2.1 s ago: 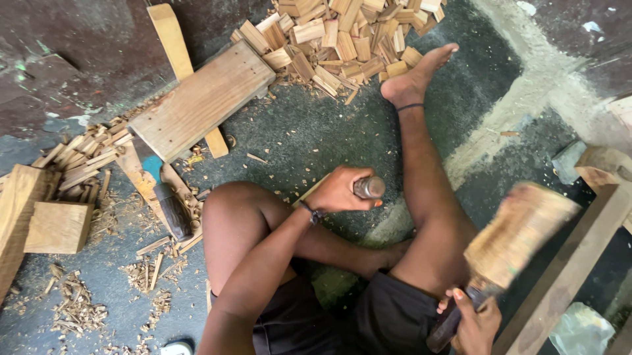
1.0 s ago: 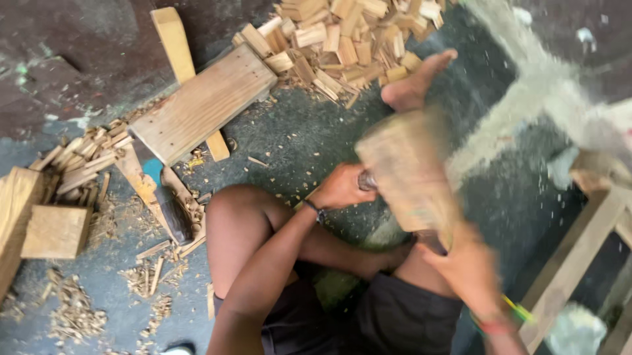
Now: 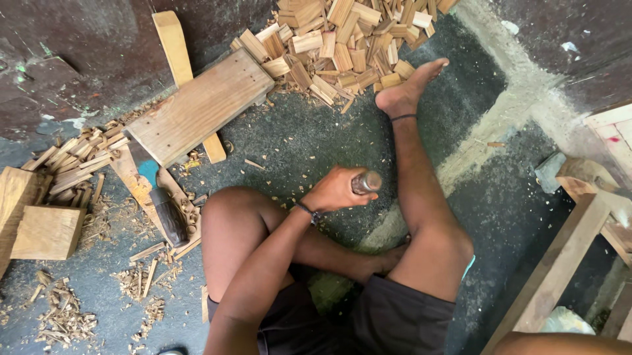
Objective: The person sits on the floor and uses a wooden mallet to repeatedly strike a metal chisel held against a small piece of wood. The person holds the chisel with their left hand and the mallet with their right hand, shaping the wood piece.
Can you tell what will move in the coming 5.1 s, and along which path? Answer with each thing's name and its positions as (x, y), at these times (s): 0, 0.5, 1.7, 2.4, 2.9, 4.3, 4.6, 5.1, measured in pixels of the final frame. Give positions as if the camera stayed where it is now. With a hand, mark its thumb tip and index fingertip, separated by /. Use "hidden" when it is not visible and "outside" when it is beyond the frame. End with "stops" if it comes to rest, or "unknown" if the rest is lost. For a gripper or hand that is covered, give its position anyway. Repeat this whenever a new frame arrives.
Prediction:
wooden mallet with dark handle: (475, 241) (428, 208) (418, 223) (478, 243) (491, 246) (476, 246) stops
metal chisel with round-topped handle: (364, 183) (360, 195) (362, 196) (379, 154) (340, 142) (355, 186) (362, 189) (354, 177)
left hand: (373, 199)/(366, 184) (368, 205)/(370, 184) (370, 217)/(368, 201) (391, 173)/(386, 158) (352, 156)/(340, 147) (367, 198)/(360, 189) (369, 201)/(364, 189) (364, 190)/(364, 175)
right hand: (445, 66)/(439, 67) (422, 264)/(440, 251) (424, 288)/(447, 279) (454, 282)/(453, 283) (465, 289)/(464, 288) (453, 283)/(456, 283) stops

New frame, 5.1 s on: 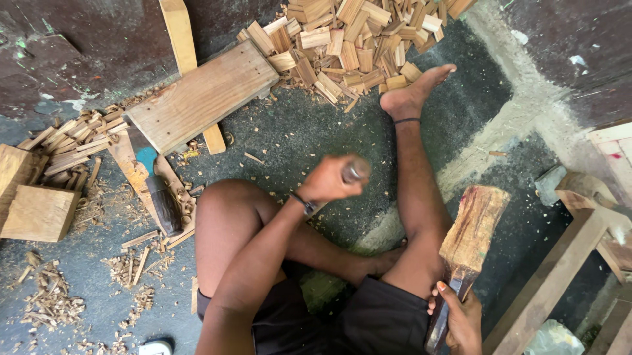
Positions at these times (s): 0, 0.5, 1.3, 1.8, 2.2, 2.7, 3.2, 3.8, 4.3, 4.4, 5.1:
wooden mallet with dark handle: (468, 249) (569, 306) (386, 185) (547, 245) (466, 218) (402, 196) (553, 226) (404, 213) (473, 251) (479, 257) (479, 252)
metal chisel with round-topped handle: (353, 172) (346, 170) (349, 176) (351, 180) (362, 187) (360, 186) (355, 171) (357, 184) (348, 150) (354, 150) (370, 148)
left hand: (362, 185)/(363, 170) (354, 190)/(359, 171) (362, 207)/(366, 188) (359, 199)/(361, 186) (365, 202)/(363, 187) (368, 202)/(368, 184) (364, 189)/(362, 176) (362, 201)/(363, 180) (363, 164)/(354, 148) (368, 162)/(359, 147) (380, 161)/(369, 157)
right hand: (441, 284)/(445, 285) (492, 255)/(492, 238) (399, 224)/(435, 206) (451, 261)/(472, 256) (448, 67)/(437, 70) (414, 254)/(437, 243) (487, 260)/(510, 245) (409, 262)/(425, 249) (448, 289)/(450, 281) (457, 296)/(456, 286) (465, 288)/(453, 274)

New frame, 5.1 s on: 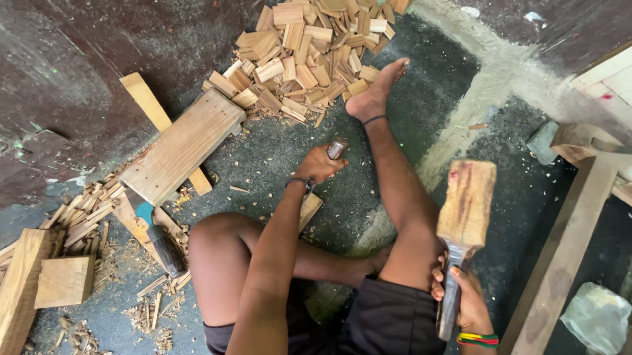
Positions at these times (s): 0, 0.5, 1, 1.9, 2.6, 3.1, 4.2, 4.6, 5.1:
wooden mallet with dark handle: (462, 229) (461, 228) (477, 227) (472, 227) (477, 226) (473, 229) (480, 230) stops
metal chisel with round-topped handle: (335, 151) (338, 151) (314, 163) (312, 184) (311, 183) (317, 184) (317, 176) (306, 166) (315, 173)
left hand: (346, 161)/(337, 159) (348, 162)/(337, 160) (327, 177)/(322, 167) (325, 190)/(317, 183) (326, 191)/(317, 183) (330, 192)/(321, 183) (330, 184)/(320, 173) (322, 175)/(316, 161) (329, 186)/(325, 172)
right hand: (454, 267)/(442, 256) (452, 274)/(441, 261) (476, 275)/(452, 262) (472, 267)/(449, 258) (476, 265)/(451, 255) (407, 89)/(393, 83) (397, 66)/(398, 70) stops

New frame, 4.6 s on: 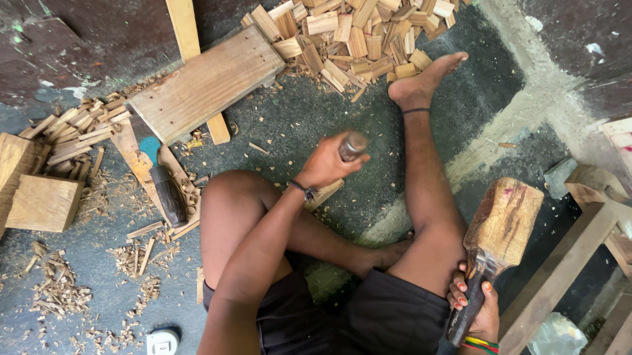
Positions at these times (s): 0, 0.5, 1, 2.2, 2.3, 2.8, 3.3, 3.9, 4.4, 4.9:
wooden mallet with dark handle: (496, 245) (496, 246) (532, 249) (383, 167) (389, 190) (575, 310) (564, 197) (559, 277) (477, 236) (424, 208)
metal chisel with round-topped handle: (351, 148) (358, 158) (368, 171) hidden hidden (361, 175) (363, 172) (360, 169) (367, 164) (363, 168)
left hand: (367, 162)/(362, 145) (371, 175)/(368, 158) (374, 189)/(372, 174) (368, 176)/(370, 152) (369, 185)/(373, 161) (368, 192)/(366, 178) (367, 190)/(365, 173) (367, 186)/(366, 169) (371, 179)/(368, 164) (370, 190)/(368, 171)
right hand: (464, 61)/(454, 63) (463, 61)/(453, 65) (460, 62)/(457, 64) (406, 205)/(438, 188) (408, 247)/(433, 229) (469, 136)/(471, 128) (400, 109)/(428, 83) (423, 164)/(432, 155) (462, 50)/(449, 47) (408, 268)/(425, 264)

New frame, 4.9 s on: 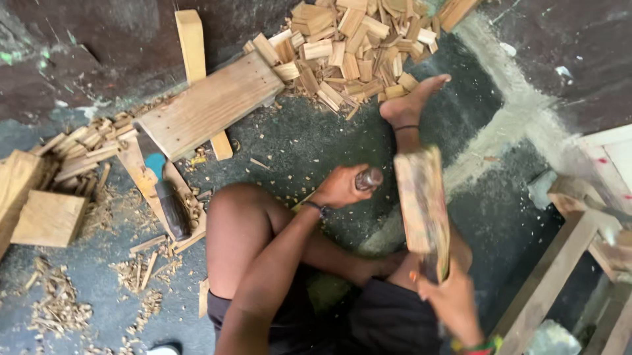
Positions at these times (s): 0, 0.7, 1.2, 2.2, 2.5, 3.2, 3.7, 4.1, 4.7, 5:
wooden mallet with dark handle: (425, 215) (567, 304) (406, 177) (484, 256) (499, 273) (505, 276) (504, 275) (502, 275) (492, 263) (489, 254)
metal chisel with round-topped handle: (366, 180) (373, 183) (359, 184) (361, 190) (377, 170) (329, 163) (346, 179) (343, 178) (328, 163) (333, 175)
left hand: (374, 200)/(371, 183) (378, 195)/(375, 181) (364, 193)/(360, 170) (375, 203)/(364, 191) (389, 189)/(376, 189) (350, 167)/(338, 158) (364, 184)/(350, 180) (363, 180)/(349, 177) (351, 170)/(338, 158) (357, 186)/(347, 173)
right hand: (415, 272)/(430, 267) (437, 74)/(445, 80) (420, 232)/(445, 218) (457, 300)/(462, 289) (472, 304)/(472, 298) (487, 306)/(474, 297) (481, 303)/(473, 296) (480, 301)/(470, 293) (465, 305)/(470, 293) (465, 302)/(485, 298)

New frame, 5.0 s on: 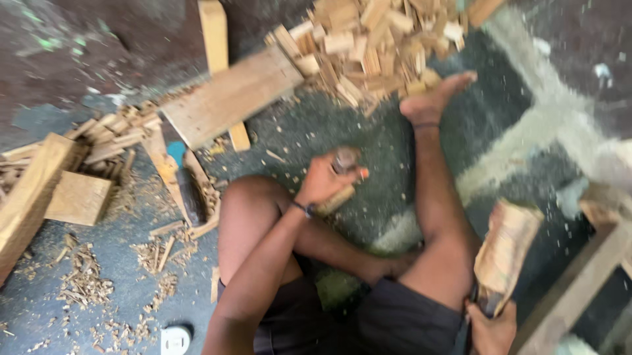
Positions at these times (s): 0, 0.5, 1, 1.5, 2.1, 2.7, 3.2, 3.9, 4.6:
wooden mallet with dark handle: (504, 258) (567, 316) (569, 207) (475, 202) (587, 239) (514, 223) (455, 193) (495, 276) (484, 261)
metal chisel with round-topped handle: (343, 162) (369, 177) (371, 175) (375, 189) (374, 182) (379, 193) (376, 190) (323, 168) (358, 178)
left hand: (366, 174)/(357, 160) (380, 192)/(374, 179) (380, 190)/(372, 177) (379, 204)/(379, 189) (380, 199)/(375, 186) (381, 207)/(381, 192) (377, 202)/(376, 188) (341, 172)/(332, 171) (371, 188)/(365, 181)
right hand: (471, 304)/(493, 303) (499, 222)/(520, 220) (448, 190)/(474, 181) (425, 249)/(450, 238) (415, 87)/(471, 70) (442, 252)/(464, 243) (446, 249)/(461, 241) (455, 314)/(465, 308) (453, 298)/(464, 300)

